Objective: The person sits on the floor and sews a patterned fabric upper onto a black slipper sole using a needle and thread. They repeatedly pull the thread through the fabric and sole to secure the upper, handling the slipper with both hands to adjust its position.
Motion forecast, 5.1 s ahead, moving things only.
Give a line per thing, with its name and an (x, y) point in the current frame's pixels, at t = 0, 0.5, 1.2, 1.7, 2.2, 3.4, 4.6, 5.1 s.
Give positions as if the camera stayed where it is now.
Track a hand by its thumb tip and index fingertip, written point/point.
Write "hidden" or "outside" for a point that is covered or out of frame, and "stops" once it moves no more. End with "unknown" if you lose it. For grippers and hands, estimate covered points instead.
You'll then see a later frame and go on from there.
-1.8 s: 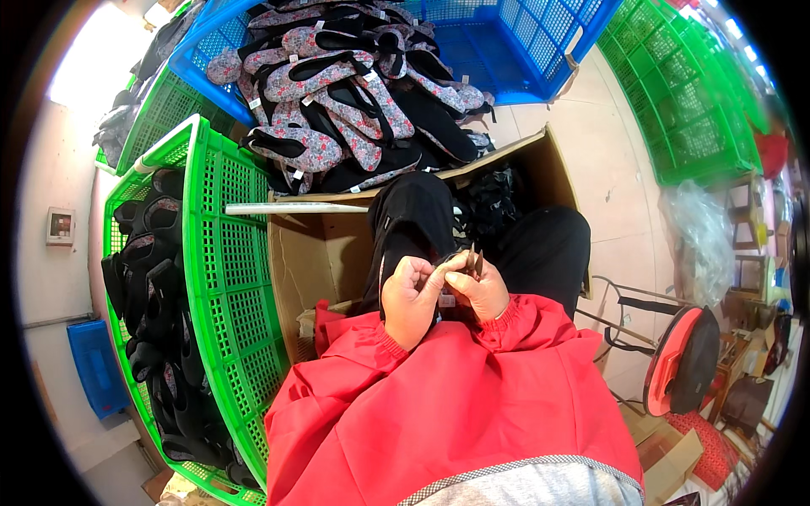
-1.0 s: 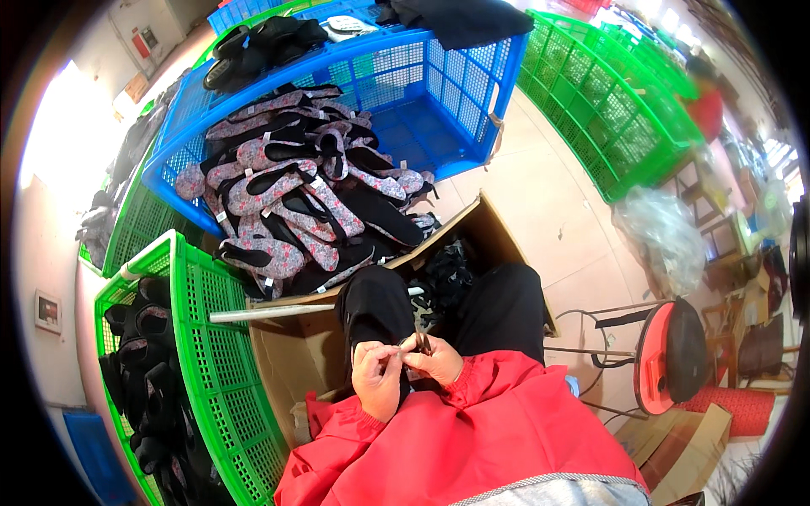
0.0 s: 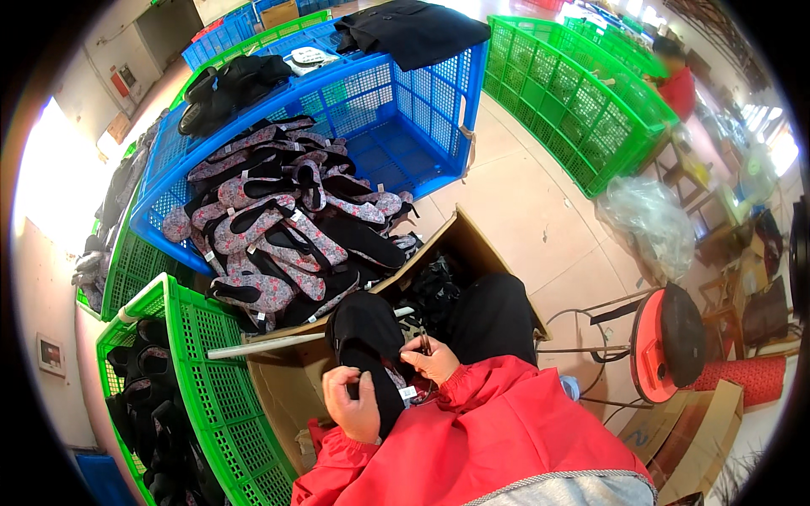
black slipper upper with floral lining: (376, 379) (373, 382) (369, 387) (372, 396) (369, 393) (345, 367) (394, 367) (385, 357)
small dark thread snips: (425, 345) (410, 359) (408, 368) (411, 373) (413, 377) (402, 347) hidden hidden
left hand: (366, 377)/(357, 375) (348, 375)/(340, 363) (349, 386)/(341, 370) (355, 393)/(339, 393) (342, 391)/(337, 397) (322, 372)/(318, 367) (366, 355)/(379, 350) (366, 337)/(359, 343)
right hand: (403, 356)/(402, 355) (396, 378)/(399, 366) (398, 387)/(401, 373) (402, 394)/(405, 381) (406, 396)/(400, 380) (384, 362)/(378, 351) (398, 373)/(402, 358) (381, 358)/(393, 346)

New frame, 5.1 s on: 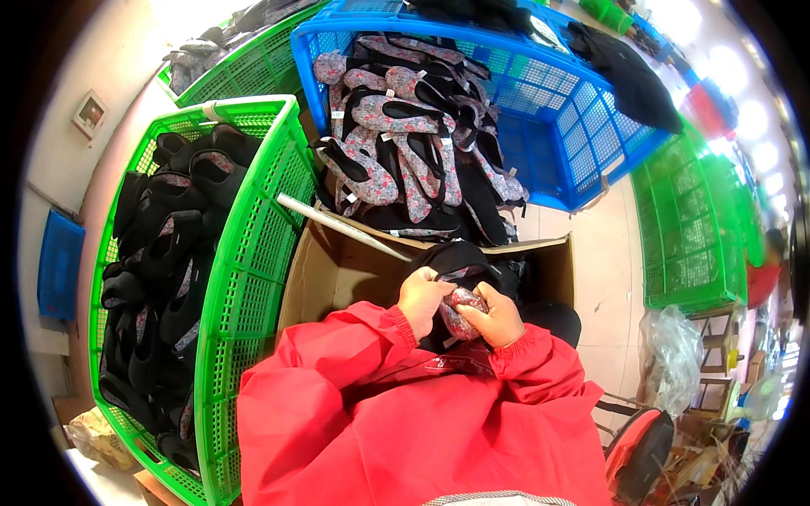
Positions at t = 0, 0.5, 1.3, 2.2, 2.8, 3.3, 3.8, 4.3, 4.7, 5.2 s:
black slipper upper with floral lining: (461, 311) (445, 292) (446, 282) (464, 293) (458, 299) (457, 301) (450, 285) (458, 284) (445, 302) (438, 317)
small dark thread snips: hidden hidden hidden (507, 276) (483, 294) (480, 291) (470, 286) (481, 289) (487, 299) (486, 308)
left hand: (453, 283)/(444, 284) (434, 272)/(430, 274) (436, 303)/(431, 300) (425, 292)/(433, 281) (450, 319)/(471, 305) (443, 289)/(460, 277) (441, 259)/(437, 257) (443, 271)/(445, 261) (407, 249)/(407, 226) (417, 255)/(414, 230)
right hand: (461, 309)/(476, 307) (445, 276)/(451, 271) (441, 271)/(452, 271) (492, 282)/(499, 267) (467, 298)/(480, 296) (466, 302)/(474, 300) (459, 297)/(467, 296) (462, 300)/(472, 300) (463, 314)/(474, 307) (463, 320)/(468, 311)

